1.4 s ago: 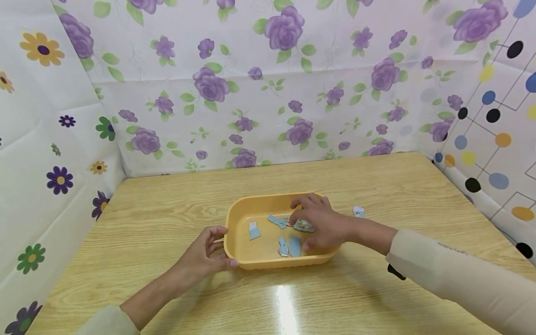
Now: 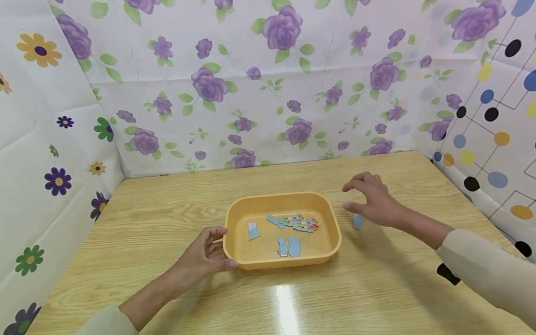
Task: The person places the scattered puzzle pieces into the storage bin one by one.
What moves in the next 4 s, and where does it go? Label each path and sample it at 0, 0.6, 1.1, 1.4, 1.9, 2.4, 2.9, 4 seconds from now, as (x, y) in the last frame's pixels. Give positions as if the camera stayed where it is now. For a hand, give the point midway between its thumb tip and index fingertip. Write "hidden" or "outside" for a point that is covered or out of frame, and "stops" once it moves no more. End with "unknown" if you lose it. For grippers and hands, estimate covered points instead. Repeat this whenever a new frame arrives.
small light blue puzzle piece with a white patterned end: (358, 221) (358, 221) (358, 218) (358, 218) (358, 217) (354, 204) (336, 201) (309, 243)
right hand: (338, 197) (351, 206) (349, 215) (348, 216) (348, 217) (346, 202) (328, 199) (309, 228)

